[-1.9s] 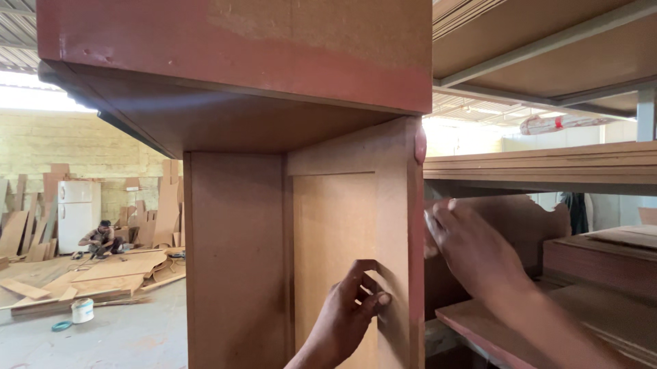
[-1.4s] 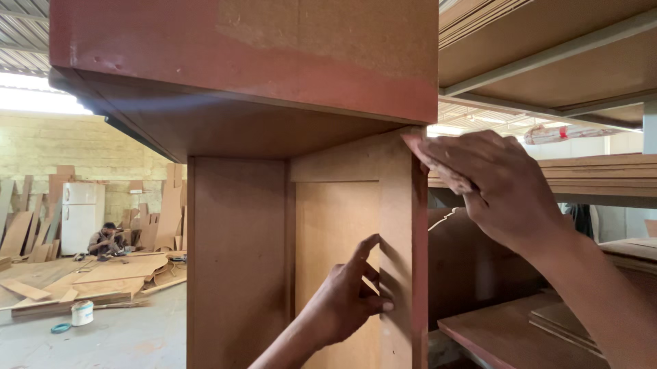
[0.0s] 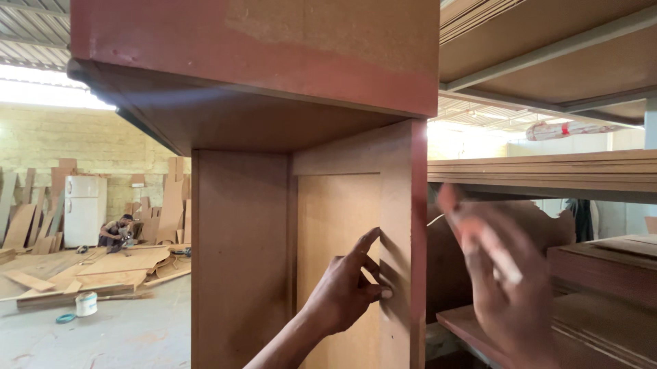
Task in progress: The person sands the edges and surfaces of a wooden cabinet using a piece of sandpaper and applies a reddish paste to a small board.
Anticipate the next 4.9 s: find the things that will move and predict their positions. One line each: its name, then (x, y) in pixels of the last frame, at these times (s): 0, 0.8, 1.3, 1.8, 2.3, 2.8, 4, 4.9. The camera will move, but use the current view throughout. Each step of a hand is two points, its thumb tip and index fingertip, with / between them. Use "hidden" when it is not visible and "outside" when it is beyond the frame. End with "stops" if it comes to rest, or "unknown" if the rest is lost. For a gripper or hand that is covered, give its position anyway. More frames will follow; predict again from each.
flat metal putty scraper smeared with reddish paste: (480, 236) (456, 172) (432, 264) (472, 305) (452, 352) outside (446, 339) outside
left hand: (383, 293)/(377, 227) (387, 296)/(377, 252) (386, 301)/(380, 285) (384, 304)/(381, 290) (380, 317)/(378, 285) outside/(386, 353) outside outside
right hand: (471, 242)/(462, 225) (473, 183)/(451, 157) (449, 262)/(408, 248) (464, 314)/(464, 295) outside/(449, 344) outside (451, 343)/(435, 325) outside

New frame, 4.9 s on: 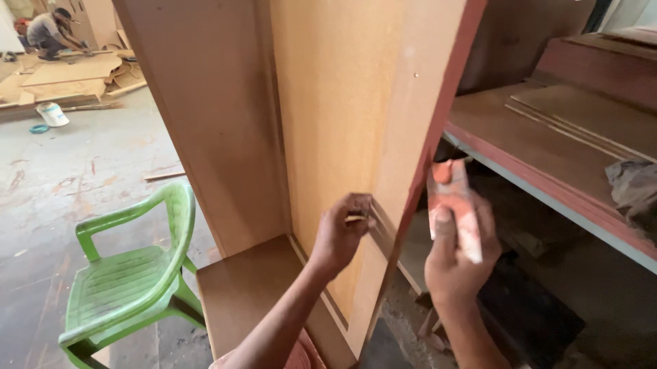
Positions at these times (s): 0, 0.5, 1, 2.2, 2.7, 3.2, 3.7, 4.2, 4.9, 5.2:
flat metal putty scraper smeared with reddish paste: (454, 205) (465, 235) (415, 233) (463, 221) (404, 282) (443, 236) (425, 291) (463, 245) (446, 245) (422, 219)
left hand: (372, 223)/(372, 201) (372, 237)/(366, 216) (368, 240)/(367, 216) (358, 255)/(368, 233) (363, 260)/(372, 245) (366, 256)/(372, 239) (364, 256)/(372, 234) (366, 259)/(376, 236) (359, 255)/(368, 232) (358, 252)/(369, 234)
right hand: (442, 208)/(440, 200) (461, 242)/(457, 226) (406, 233)/(413, 224) (464, 219)/(456, 201) (396, 285)/(397, 273) (435, 243)/(439, 234) (419, 290)/(418, 280) (456, 251)/(461, 246) (442, 240)/(434, 226) (415, 224)/(417, 212)

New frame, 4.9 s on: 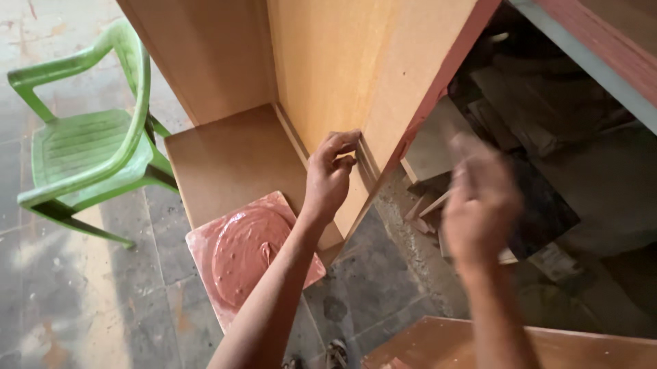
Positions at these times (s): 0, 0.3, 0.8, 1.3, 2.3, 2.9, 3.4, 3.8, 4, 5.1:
flat metal putty scraper smeared with reddish paste: (467, 169) (443, 128) (382, 205) (396, 186) (381, 200) (374, 202) (452, 93) (363, 202) (367, 216) (331, 309)
left hand: (345, 164)/(360, 136) (345, 160)/(361, 137) (348, 157)/(363, 132) (353, 152)/(368, 123) (343, 153)/(355, 134) (348, 165)/(351, 134) (343, 180)/(352, 150) (336, 166)/(346, 145) (327, 169)/(337, 147) (276, 316)/(281, 308)
right hand: (462, 162)/(456, 140) (429, 136)/(436, 117) (379, 215)/(381, 199) (387, 190)/(391, 173) (383, 204)/(380, 189) (383, 205)/(377, 186) (429, 113)/(420, 98) (362, 207)/(361, 191) (368, 221)/(362, 208) (330, 295)/(328, 283)

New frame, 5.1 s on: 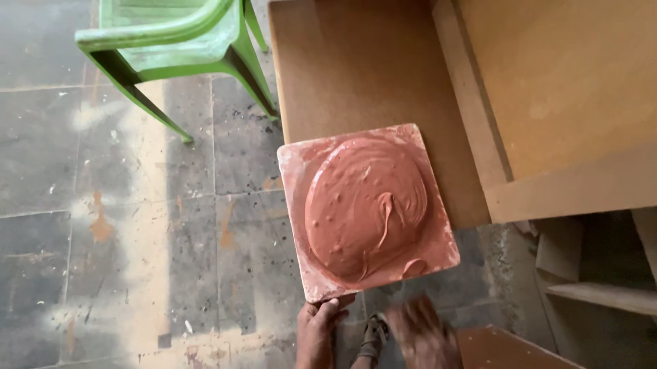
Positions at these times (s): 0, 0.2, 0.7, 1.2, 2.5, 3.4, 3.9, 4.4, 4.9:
flat metal putty scraper smeared with reddish paste: (409, 326) (447, 312) (476, 306) (446, 260) (368, 287) (392, 292) (336, 302) (411, 261) (446, 265)
left hand: (333, 303)/(339, 291) (333, 299)/(338, 292) (332, 298)/(334, 286) (329, 293)/(341, 293) (325, 294)/(336, 295) (322, 290)/(334, 289) (322, 295)/(333, 288) (326, 305)/(330, 290) (329, 300)/(332, 288)
right hand: (413, 305)/(415, 287) (445, 318)/(443, 309) (477, 313)/(481, 307) (447, 270)/(437, 248) (372, 306)/(357, 275) (421, 313)/(396, 287) (351, 310)/(337, 286) (416, 280)/(416, 261) (455, 285)/(445, 257)

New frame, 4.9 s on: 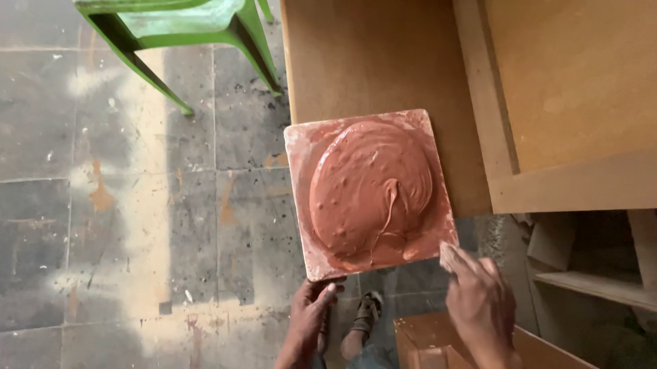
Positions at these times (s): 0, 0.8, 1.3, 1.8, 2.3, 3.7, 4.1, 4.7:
flat metal putty scraper smeared with reddish paste: (450, 257) (477, 304) (462, 268) (374, 289) (564, 332) outside outside outside
left hand: (332, 289)/(335, 278) (357, 306)/(362, 297) (408, 316)/(415, 316) (358, 339)/(362, 332) (402, 326)/(407, 319) (623, 218)/(631, 199) (654, 194)/outside (613, 189)/(613, 156)
right hand: (457, 276)/(448, 249) (491, 313)/(485, 302) (472, 284)/(464, 261) (389, 298)/(373, 279) (560, 337)/(550, 313) outside outside (656, 249)/(646, 229)

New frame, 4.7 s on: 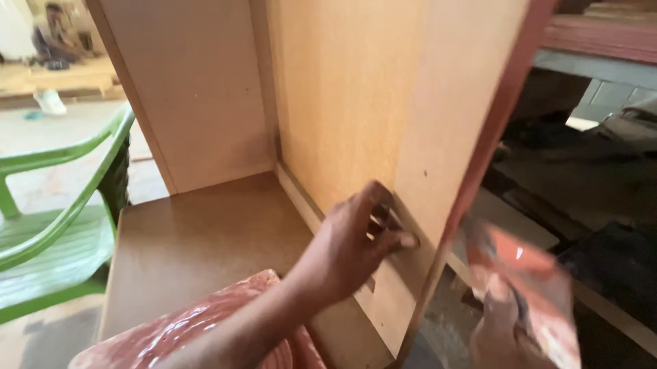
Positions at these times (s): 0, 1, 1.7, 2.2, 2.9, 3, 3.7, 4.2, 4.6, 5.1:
flat metal putty scraper smeared with reddish paste: (521, 287) (487, 326) (466, 292) (532, 270) outside (496, 345) (493, 340) outside (424, 368) (440, 353)
left hand: (413, 239)/(388, 211) (420, 263)/(388, 252) (399, 286)/(384, 267) (399, 281)/(383, 273) (399, 272)/(382, 268) (393, 269)/(377, 264) (390, 275)/(379, 274) (396, 284)/(381, 290) (395, 278)/(379, 284) (396, 276)/(378, 284)
right hand: (494, 271)/(480, 262) (488, 327)/(464, 303) (453, 312)/(459, 277) (551, 280)/(521, 247) outside/(446, 367) (478, 355)/(476, 335) (505, 354)/(491, 321) outside outside/(426, 349) (456, 367)/(431, 336)

